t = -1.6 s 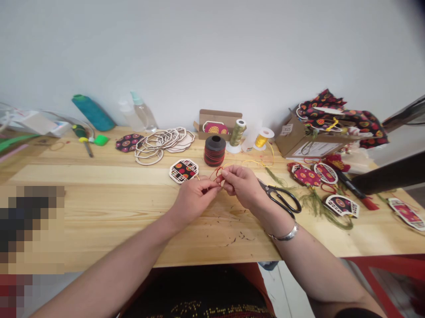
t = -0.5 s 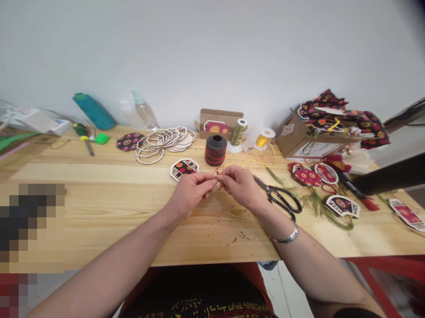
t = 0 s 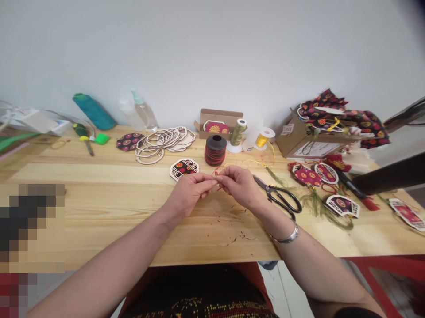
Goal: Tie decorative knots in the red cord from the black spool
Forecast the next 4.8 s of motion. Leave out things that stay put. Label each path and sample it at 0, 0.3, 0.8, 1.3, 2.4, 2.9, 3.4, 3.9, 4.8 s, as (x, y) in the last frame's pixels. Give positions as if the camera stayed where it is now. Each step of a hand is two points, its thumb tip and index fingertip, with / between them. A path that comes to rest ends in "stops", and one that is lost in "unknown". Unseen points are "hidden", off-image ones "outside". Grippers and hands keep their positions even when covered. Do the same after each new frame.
left hand: (218, 182)/(220, 182) (217, 179)/(218, 180) (216, 176)/(215, 177) (214, 174)/(214, 177) (218, 180)/(219, 182) (220, 179)/(218, 185) (220, 179)/(218, 184) (220, 179)/(219, 183) (219, 186)/(225, 187)
right hand: (217, 176)/(220, 182) (217, 176)/(216, 180) (221, 175)/(223, 182) (212, 186)/(214, 187) (214, 176)/(219, 180) (217, 174)/(221, 180) (220, 174)/(223, 179) (222, 174)/(225, 177) (222, 172)/(223, 175)

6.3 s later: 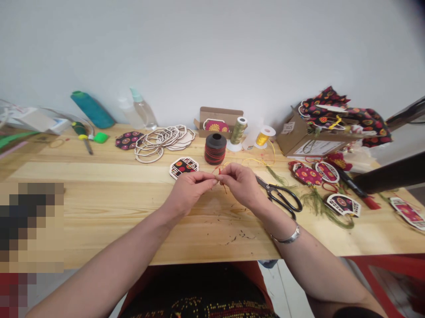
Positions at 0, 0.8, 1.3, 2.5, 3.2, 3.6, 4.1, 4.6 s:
left hand: (218, 180)/(220, 180) (219, 181)/(220, 180) (217, 176)/(214, 179) (213, 174)/(211, 178) (218, 177)/(218, 180) stops
right hand: (217, 176)/(222, 180) (215, 176)/(221, 179) (218, 175)/(217, 182) (216, 186)/(213, 188) (214, 173)/(216, 175) (216, 172)/(221, 177) (210, 179)/(213, 176) (215, 177)/(214, 177)

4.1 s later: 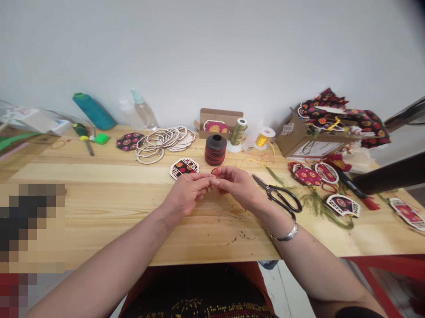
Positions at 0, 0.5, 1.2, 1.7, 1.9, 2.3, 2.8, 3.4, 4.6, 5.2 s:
left hand: (217, 179)/(218, 180) (218, 178)/(218, 181) (219, 177)/(218, 181) (221, 180)/(220, 183) (219, 184)/(222, 183) (218, 187)/(222, 186) (218, 187)/(224, 181) (221, 180)/(224, 173) (218, 180)/(218, 180) (216, 175)/(214, 176)
right hand: (211, 180)/(213, 176) (215, 178)/(215, 178) (221, 174)/(219, 176) (222, 174)/(221, 177) (222, 173)/(222, 177) (220, 172)/(223, 178) (220, 171)/(223, 176) (219, 174)/(221, 177) (217, 175)/(218, 180) (218, 176)/(213, 176)

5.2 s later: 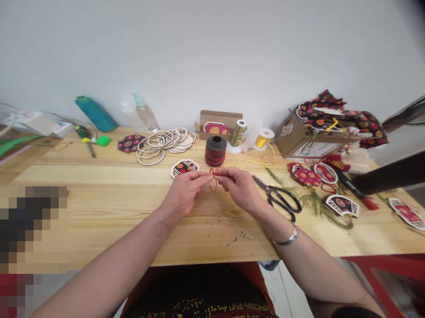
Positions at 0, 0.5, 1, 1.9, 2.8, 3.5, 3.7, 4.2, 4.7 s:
right hand: (219, 177)/(213, 177) (221, 175)/(220, 180) (216, 187)/(214, 189) (216, 172)/(212, 179) (213, 178)/(211, 176) (219, 176)/(215, 179) (220, 176)/(216, 180) stops

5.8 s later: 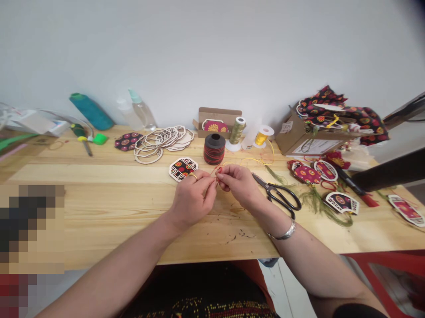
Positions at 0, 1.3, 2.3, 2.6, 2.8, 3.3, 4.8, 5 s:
left hand: (214, 184)/(219, 184) (217, 182)/(218, 177) (215, 180)/(214, 179) (215, 183)/(216, 181) (216, 183)/(217, 182) (216, 182)/(216, 182) (213, 174)/(211, 176) (215, 174)/(211, 178)
right hand: (216, 175)/(219, 177) (218, 178)/(213, 183) (214, 177)/(216, 176) (214, 179)/(216, 177) (214, 179)/(216, 176) (215, 179)/(217, 176) (212, 185)/(212, 187) (215, 188)/(211, 189)

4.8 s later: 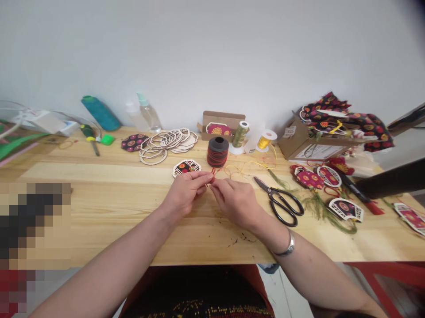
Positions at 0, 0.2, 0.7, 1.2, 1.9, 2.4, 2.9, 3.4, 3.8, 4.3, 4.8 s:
left hand: (217, 176)/(215, 178) (218, 177)/(214, 180) (219, 178)/(220, 180) (222, 184)/(223, 186) (219, 181)/(219, 183) (219, 179)/(217, 185) (218, 178)/(219, 181) (219, 180)/(219, 182) (222, 181)/(221, 182) (218, 178)/(217, 181) (212, 180)/(216, 179)
right hand: (215, 188)/(215, 189) (218, 190)/(213, 192) (216, 175)/(215, 180) (218, 175)/(223, 181) (217, 181)/(216, 178) (218, 179)/(214, 178) (221, 177)/(215, 179) (221, 177)/(218, 181) (218, 177)/(219, 182) (221, 176)/(219, 179) (223, 177)/(218, 179)

